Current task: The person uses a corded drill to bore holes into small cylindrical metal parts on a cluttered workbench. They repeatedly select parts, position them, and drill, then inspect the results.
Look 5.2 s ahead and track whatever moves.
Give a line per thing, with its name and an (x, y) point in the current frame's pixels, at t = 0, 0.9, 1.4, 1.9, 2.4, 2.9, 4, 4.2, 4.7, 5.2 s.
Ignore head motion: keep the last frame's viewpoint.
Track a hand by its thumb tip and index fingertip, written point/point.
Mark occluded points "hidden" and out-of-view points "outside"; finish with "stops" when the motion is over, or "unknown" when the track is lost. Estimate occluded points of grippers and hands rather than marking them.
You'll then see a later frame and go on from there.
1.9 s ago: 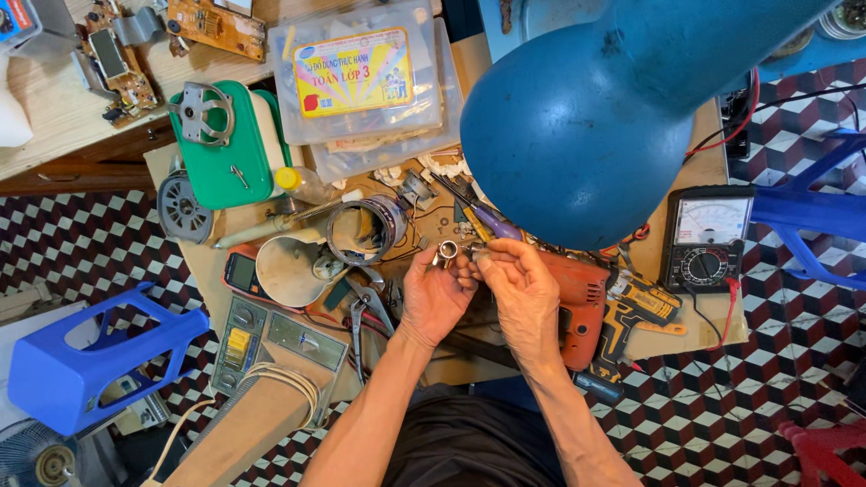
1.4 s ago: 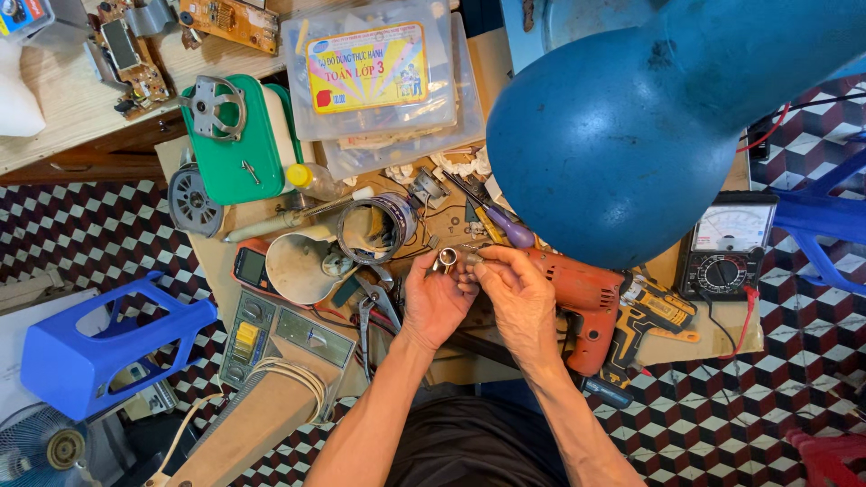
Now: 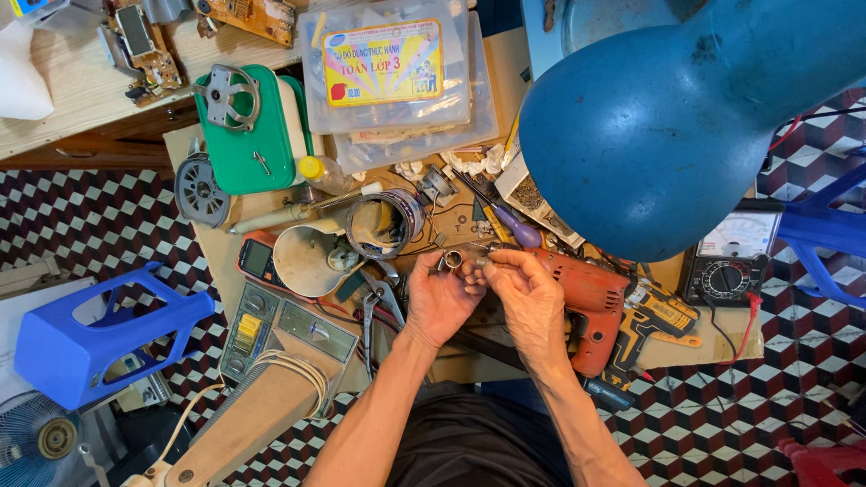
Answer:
metal bracket with cylindrical sleeve: (451, 260) (452, 261) (432, 270) (440, 252) (450, 257) (482, 288) (496, 316) (486, 312) (493, 342) (499, 360)
left hand: (438, 249)/(458, 262) (431, 255)/(450, 258) (419, 256)/(445, 266) (420, 254)/(444, 255) (435, 257)/(452, 253) (489, 303)/(478, 276) (501, 334)/(498, 304) (496, 329)/(493, 302) (510, 362)/(507, 332) (513, 386)/(514, 358)
right hand: (490, 270)/(490, 256) (520, 266)/(501, 266) (494, 280)/(479, 293) (502, 278)/(485, 288) (504, 274)/(486, 282) (518, 279)/(503, 270) (522, 293)/(516, 302) (517, 302)/(510, 304) (484, 341)/(500, 331) (499, 363)/(500, 343)

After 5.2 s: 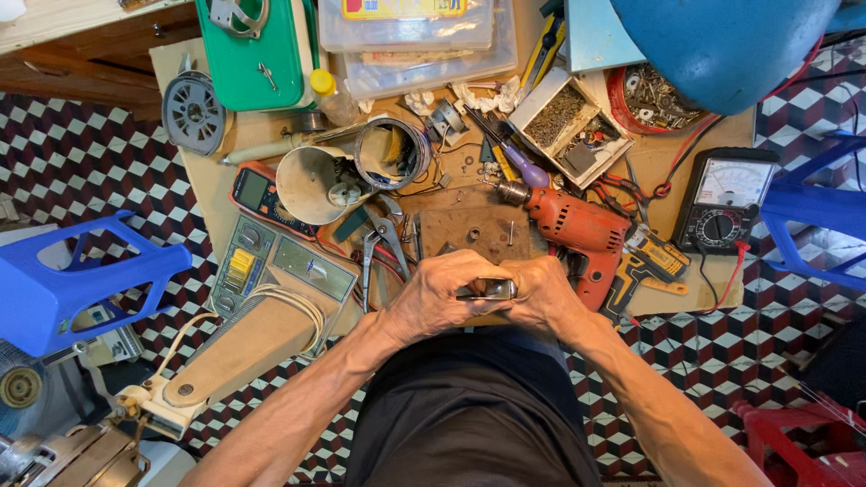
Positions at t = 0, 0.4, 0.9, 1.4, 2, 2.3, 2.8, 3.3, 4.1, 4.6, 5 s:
metal bracket with cylindrical sleeve: (490, 289) (476, 252) (463, 210) (461, 210) (445, 213) (442, 217) (446, 220) (448, 221) (449, 221) (457, 235) (458, 241)
left hand: (507, 305)/(508, 279) (483, 266)/(482, 247) (449, 190)/(464, 199) (443, 203)/(456, 209) (425, 206)/(440, 213) (423, 205)/(439, 213) (427, 210)/(444, 217) (428, 214)/(443, 225) (460, 231)/(445, 207) (463, 247)/(457, 219) (466, 250)/(457, 226)
right hand: (486, 300)/(488, 280) (481, 269)/(492, 250) (462, 225)/(477, 191) (457, 224)/(470, 199) (443, 224)/(448, 204) (443, 227)/(445, 206) (444, 229)/(445, 214) (445, 231)/(443, 220) (467, 235)/(468, 213) (506, 246)/(510, 233) (498, 255)/(505, 241)

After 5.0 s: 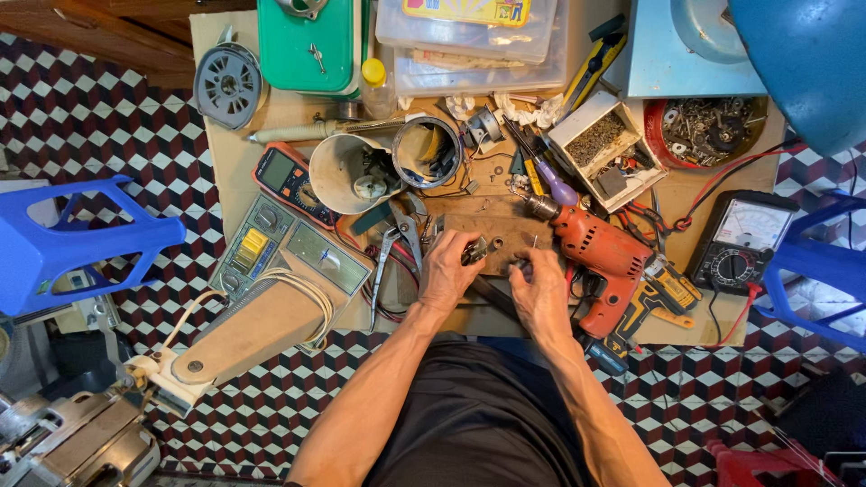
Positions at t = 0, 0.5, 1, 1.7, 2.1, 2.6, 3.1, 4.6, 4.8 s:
orange corded drill: (608, 252) (608, 252) (608, 252) (608, 252) (608, 252) (608, 252) (608, 252) (632, 270) (639, 294)
metal bracket with cylindrical sleeve: (474, 250) (478, 249) (507, 254) (527, 249) (528, 258) (525, 265) (515, 267) (462, 225) (443, 208)
left hand: (480, 260)/(475, 236) (478, 260)/(478, 237) (506, 278)/(523, 247) (544, 264)/(567, 230) (537, 273)/(565, 237) (531, 279)/(556, 245) (529, 277)/(539, 247) (493, 250)/(473, 223) (558, 206)/(575, 196)
right hand: (513, 268)/(521, 256) (507, 269)/(513, 252) (497, 268)/(497, 249) (514, 257)/(518, 230) (510, 268)/(510, 240) (510, 277)/(511, 255) (501, 277)/(497, 255) (649, 315)/(632, 299) (642, 342)/(630, 325)

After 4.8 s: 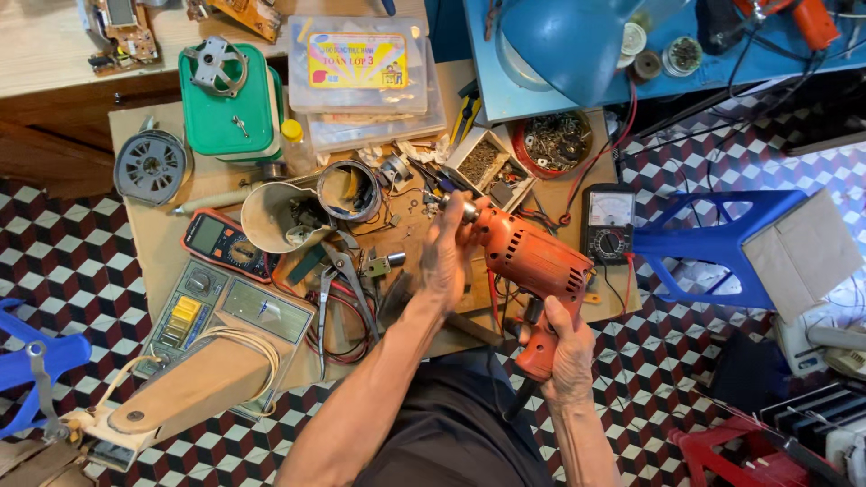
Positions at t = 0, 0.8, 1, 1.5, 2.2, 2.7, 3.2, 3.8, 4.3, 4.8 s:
orange corded drill: (537, 264) (568, 284) (570, 282) (570, 259) (566, 247) (581, 262) (576, 268) (573, 270) (558, 283) (526, 308)
left hand: (460, 206)/(475, 207) (489, 195)/(515, 210) (497, 192)/(509, 210) (486, 168)/(499, 180) (449, 153)/(483, 168) (457, 160)/(502, 174) (454, 164)/(495, 173) (529, 170)/(552, 203) (548, 192)/(551, 216) (496, 216)/(495, 236)
right hand: (552, 304)/(543, 298) (585, 308)/(564, 280) (589, 312)/(574, 282) (606, 277)/(571, 257) (610, 255)/(545, 257) (613, 261)/(569, 254) (610, 270)/(566, 258) (609, 272)/(567, 258) (600, 278)/(551, 270) (568, 294)/(516, 285)

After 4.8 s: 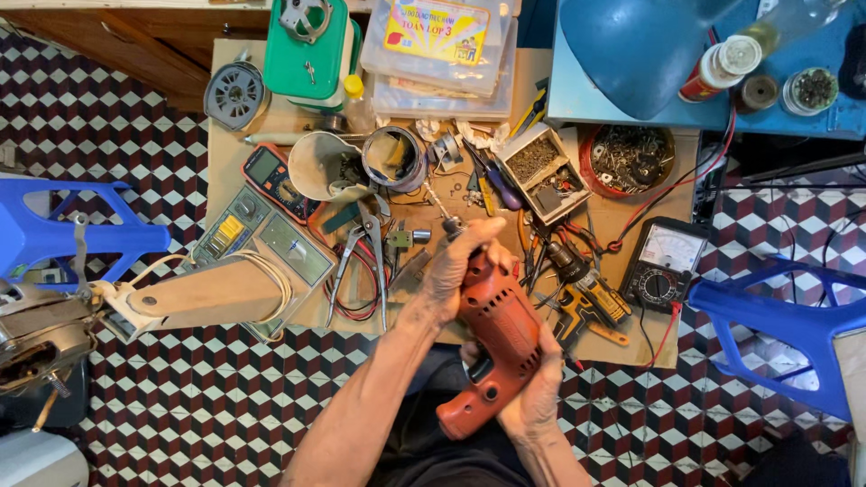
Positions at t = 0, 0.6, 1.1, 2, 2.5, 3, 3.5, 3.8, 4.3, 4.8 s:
orange corded drill: (501, 325) (408, 335) (385, 369) (465, 387) (476, 342) (480, 346) (471, 339) (469, 344) (440, 348) (475, 326)
hammer with dark handle: (417, 275) (443, 288) (456, 292) (608, 335) (630, 303) (557, 299) (562, 291) (514, 309) (617, 297) (539, 307)
left hand: (496, 225)/(491, 244) (357, 259)/(380, 268) (365, 279)/(396, 296) (546, 329)/(536, 327) (496, 269)/(489, 272) (507, 281)/(505, 285) (504, 283)/(500, 288) (504, 291)/(497, 285) (499, 319)/(482, 314) (474, 241)/(479, 263)
right hand: (552, 327)/(507, 302) (447, 311)/(468, 296) (455, 321)/(461, 308) (596, 357)/(599, 335) (624, 330)/(625, 287) (537, 315)/(541, 279) (548, 304)/(548, 280) (501, 321)/(497, 303) (612, 320)/(623, 285) (515, 319)/(514, 310)

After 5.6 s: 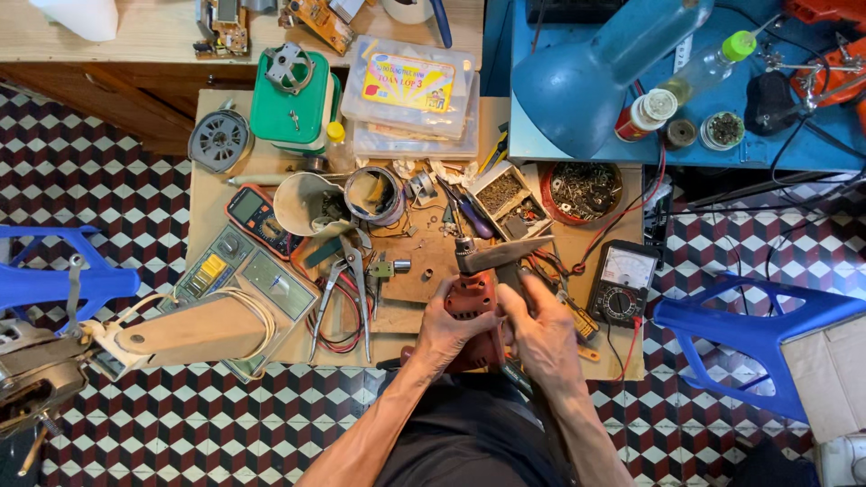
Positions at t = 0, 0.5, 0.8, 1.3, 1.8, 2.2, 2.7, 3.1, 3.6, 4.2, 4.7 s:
orange corded drill: (474, 318) (473, 335) (472, 333) (471, 340) (471, 328) (471, 330) (449, 331) (448, 328) (559, 301) (584, 363) (532, 354)
hammer with dark handle: (511, 285) (508, 294) (571, 286) (481, 302) (493, 288) (504, 282) (517, 301) (583, 295) (526, 260) stops
left hand: (500, 317)/(476, 283) (494, 321)/(465, 270) (491, 312)/(468, 270) (484, 303)/(470, 272) (482, 302)/(472, 279) (483, 301)/(466, 282) (462, 296)/(448, 284) (434, 282)/(426, 275) (506, 251)/(516, 252) (405, 288)/(401, 257) (425, 282)/(421, 266)
right hand: (503, 289)/(501, 296) (499, 294)/(509, 272) (555, 283)/(549, 280) (471, 306)/(471, 287) (481, 298)/(478, 281) (497, 289)/(494, 277) (510, 309)/(514, 288) (575, 300)/(591, 281) (586, 321)/(569, 290) (585, 379)/(592, 353) (527, 374)/(556, 345)

